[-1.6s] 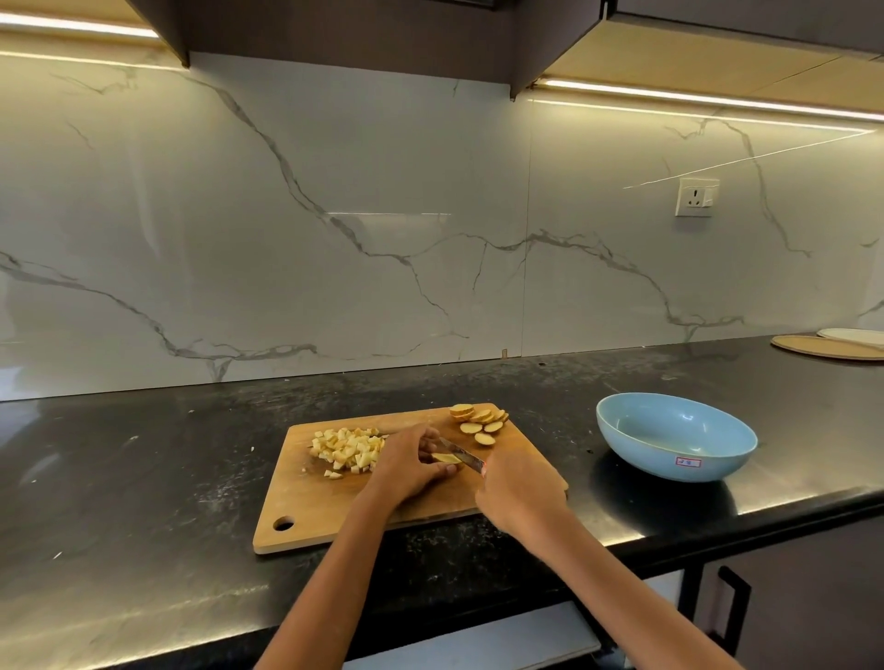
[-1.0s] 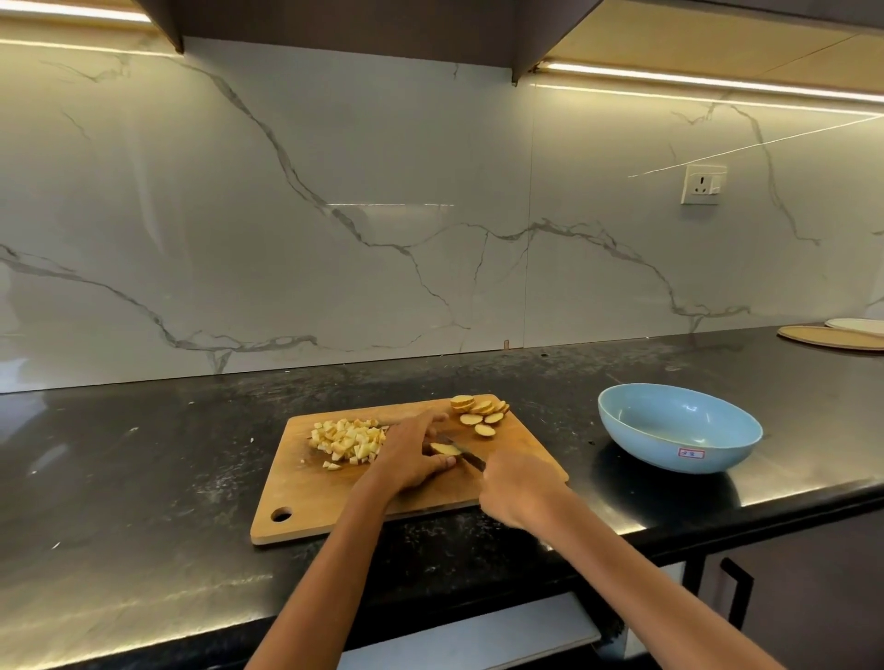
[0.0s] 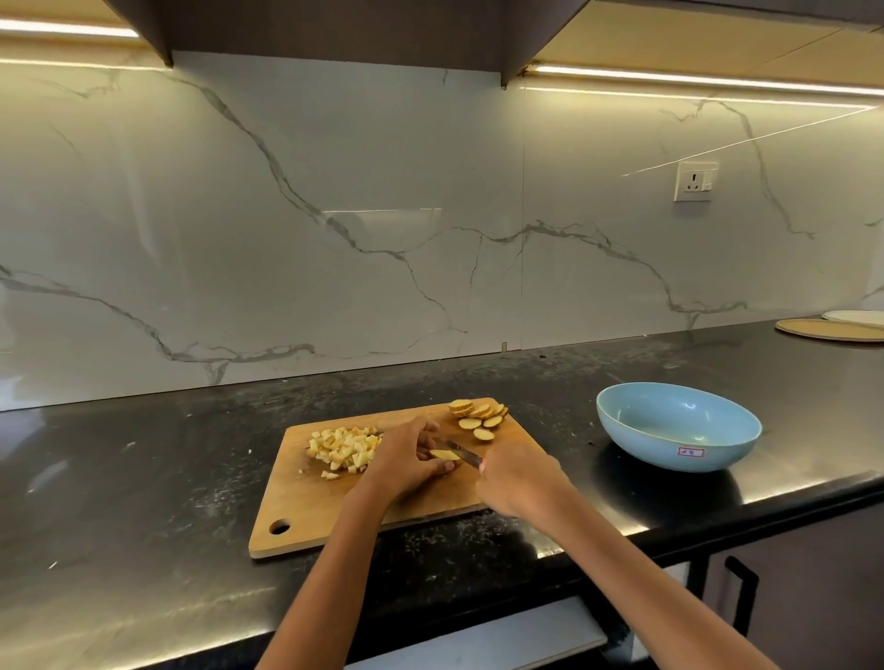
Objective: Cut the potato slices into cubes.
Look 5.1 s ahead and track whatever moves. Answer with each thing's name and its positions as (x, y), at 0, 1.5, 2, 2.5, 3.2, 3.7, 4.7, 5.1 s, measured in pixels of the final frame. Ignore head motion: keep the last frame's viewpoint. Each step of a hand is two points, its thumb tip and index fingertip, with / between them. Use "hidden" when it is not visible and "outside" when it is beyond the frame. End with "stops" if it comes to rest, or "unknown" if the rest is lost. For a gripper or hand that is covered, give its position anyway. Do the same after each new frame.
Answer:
small knife with red handle: (471, 457) (480, 454) (461, 460) (462, 474) (459, 456) (451, 458) (474, 480) (501, 460)
left hand: (453, 459)/(439, 423) (447, 454)/(445, 430) (444, 458)/(442, 452) (443, 457)/(448, 442) (430, 451)/(435, 444) (427, 452)/(435, 448) (427, 449)/(444, 447) (460, 462)/(448, 451)
right hand: (486, 470)/(488, 481) (497, 473)/(499, 486) (470, 473)/(474, 487) (472, 502)/(474, 501) (470, 467)/(478, 490) (468, 473)/(474, 493) (497, 493)/(502, 510) (529, 469)/(533, 487)

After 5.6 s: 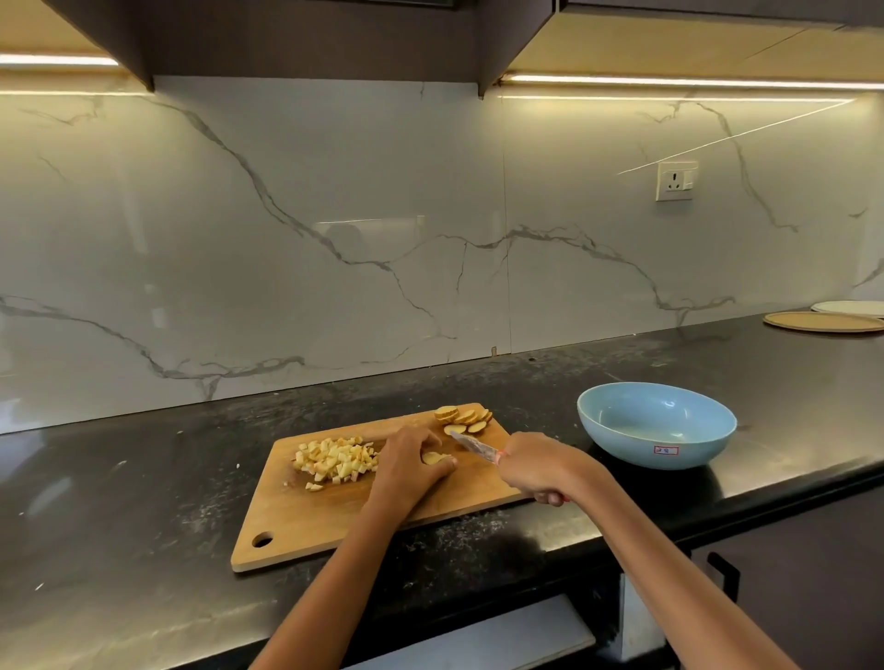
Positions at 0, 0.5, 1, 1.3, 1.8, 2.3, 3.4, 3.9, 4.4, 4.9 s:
small knife with red handle: (485, 450) (488, 473) (470, 467) (457, 463) (469, 487) (457, 467) (450, 466) (454, 487) (454, 465) (439, 476)
left hand: (456, 455)/(441, 440) (457, 467)/(434, 431) (449, 465)/(442, 438) (446, 465)/(442, 442) (447, 467)/(441, 441) (442, 468)/(433, 444) (435, 470)/(429, 448) (435, 469)/(430, 453) (426, 464)/(426, 450) (427, 465)/(428, 455)
right hand: (505, 456)/(510, 482) (498, 497)/(503, 496) (474, 481)/(481, 488) (466, 477)/(474, 482) (476, 523)/(483, 512) (466, 485)/(473, 490) (458, 486)/(462, 493) (457, 524)/(465, 513) (460, 487)/(466, 490) (446, 505)/(450, 492)

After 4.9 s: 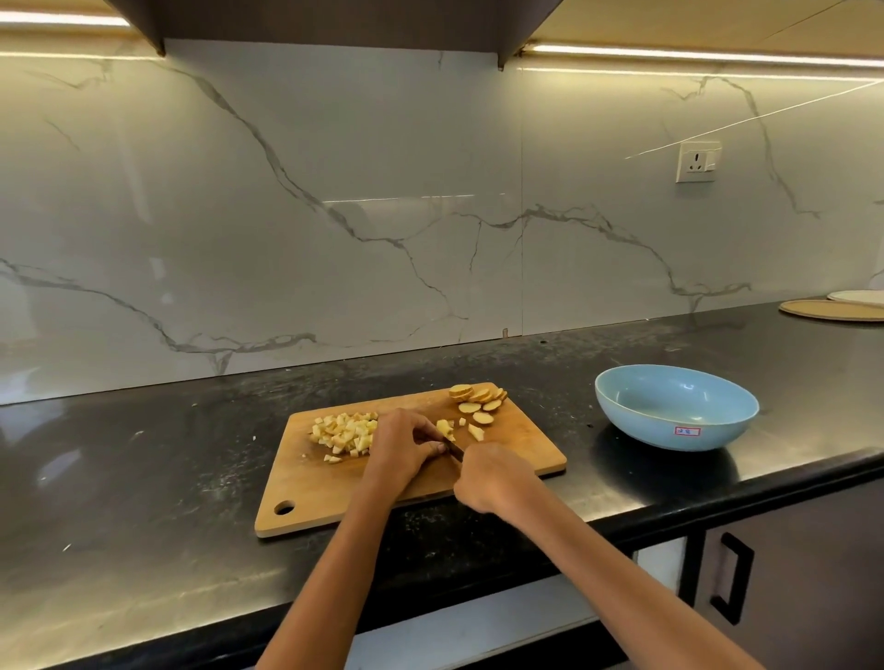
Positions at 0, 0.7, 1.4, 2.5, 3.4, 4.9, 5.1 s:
small knife with red handle: (457, 452) (491, 442) (507, 436) (477, 340) (501, 334) (504, 339) (504, 342)
stack of potato slices: (445, 431) (454, 441) (458, 446) (472, 434) (446, 431) (400, 433) (402, 433)
left hand: (444, 442)/(444, 432) (423, 419)/(442, 392) (460, 421)/(455, 388) (476, 423)/(483, 418) (447, 432)/(454, 422) (403, 412)/(409, 411) (394, 411)/(394, 395)
right hand: (464, 480)/(468, 468) (504, 450)/(511, 464) (519, 432)/(540, 459) (482, 352)/(479, 380) (505, 345)/(495, 367) (507, 351)/(500, 376) (507, 351)/(500, 375)

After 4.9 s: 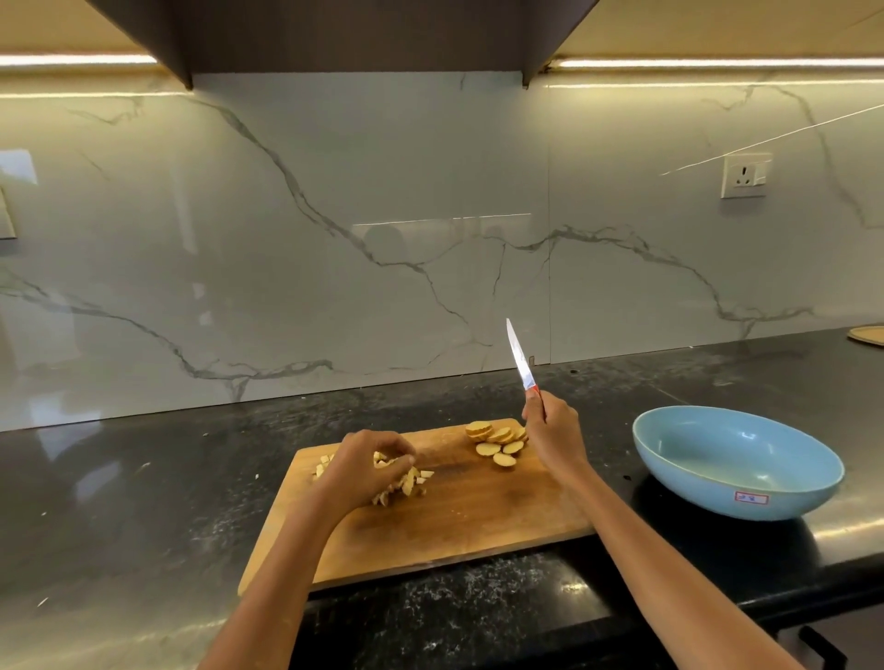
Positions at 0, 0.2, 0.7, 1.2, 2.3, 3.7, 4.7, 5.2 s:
small knife with red handle: (526, 374) (527, 378) (536, 369) (534, 368) (490, 487) (521, 470) (489, 485) (482, 484)
round potato slice: (504, 460) (504, 460) (504, 460) (503, 457) (466, 479) (468, 477) (459, 473) (469, 472)
left hand: (412, 456)/(419, 454) (403, 453)/(403, 435) (512, 469)/(490, 439) (514, 454)/(498, 438) (472, 478)/(467, 467) (467, 479)/(459, 445) (465, 466)/(467, 459) (468, 465)/(465, 460)
right hand: (530, 388)/(521, 416) (531, 388)/(522, 415) (540, 384)/(529, 409) (537, 383)/(527, 407) (504, 501)/(506, 511) (544, 491)/(553, 515) (505, 508)/(506, 509) (498, 514)/(502, 516)

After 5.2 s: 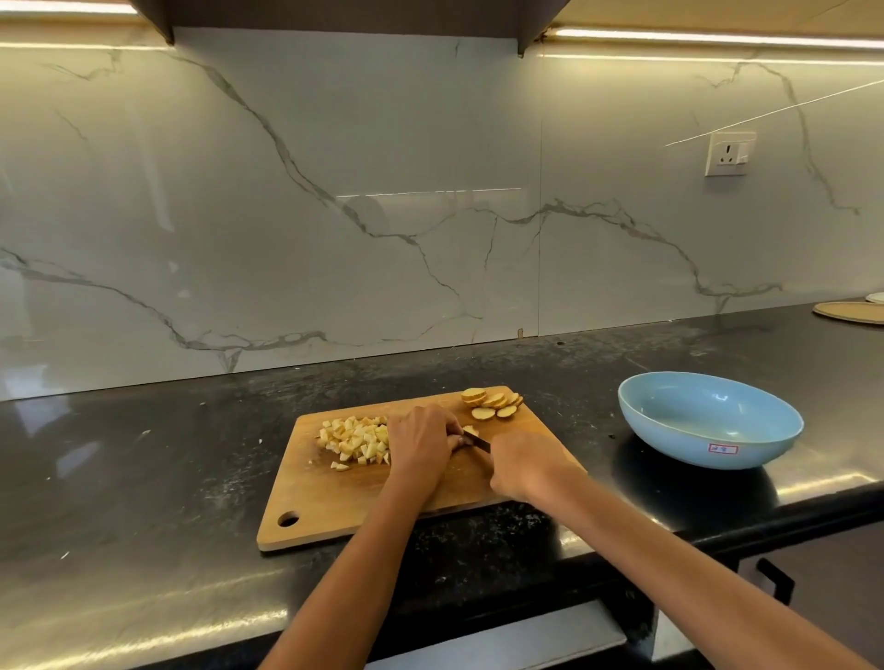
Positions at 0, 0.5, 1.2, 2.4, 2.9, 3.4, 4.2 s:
small knife with red handle: (481, 443) (499, 456) (530, 442) (482, 445) (489, 454) (496, 451) (473, 452)
left hand: (466, 427)/(462, 423) (467, 427)/(463, 423) (460, 432)/(489, 426) (466, 434)/(468, 433) (466, 432)/(468, 427) (465, 434)/(466, 430) (459, 439)/(461, 436)
right hand: (496, 470)/(499, 471) (514, 477)/(520, 485) (543, 447)/(554, 458) (501, 464)/(500, 472) (503, 483)/(502, 481) (506, 478)/(508, 480) (484, 485)/(486, 469)

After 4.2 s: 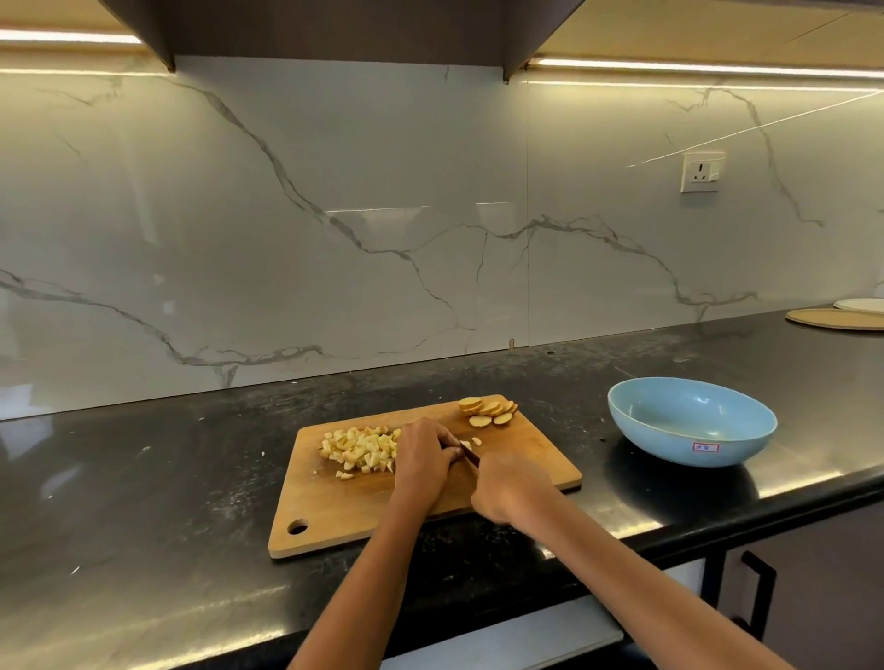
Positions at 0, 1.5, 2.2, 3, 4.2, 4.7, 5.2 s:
small knife with red handle: (472, 457) (489, 359) (530, 341) (527, 344) (520, 355) (501, 410) (501, 447)
round potato slice: (464, 445) (439, 451) (417, 443) hidden hidden hidden hidden
stack of potato slices: (470, 405) (470, 405) (470, 405) (470, 401) (480, 422) (482, 456) (481, 456)
left hand: (458, 445)/(460, 442) (451, 420)/(443, 429) (418, 416)/(420, 422) (473, 411)/(475, 385) (495, 432)/(481, 404) (501, 461)/(478, 424) (496, 460)/(466, 414)
right hand: (484, 487)/(485, 473) (492, 372)/(487, 398) (531, 357)/(516, 379) (527, 357)/(514, 375) (521, 364)/(512, 375) (513, 417)/(509, 436) (512, 449)/(518, 458)

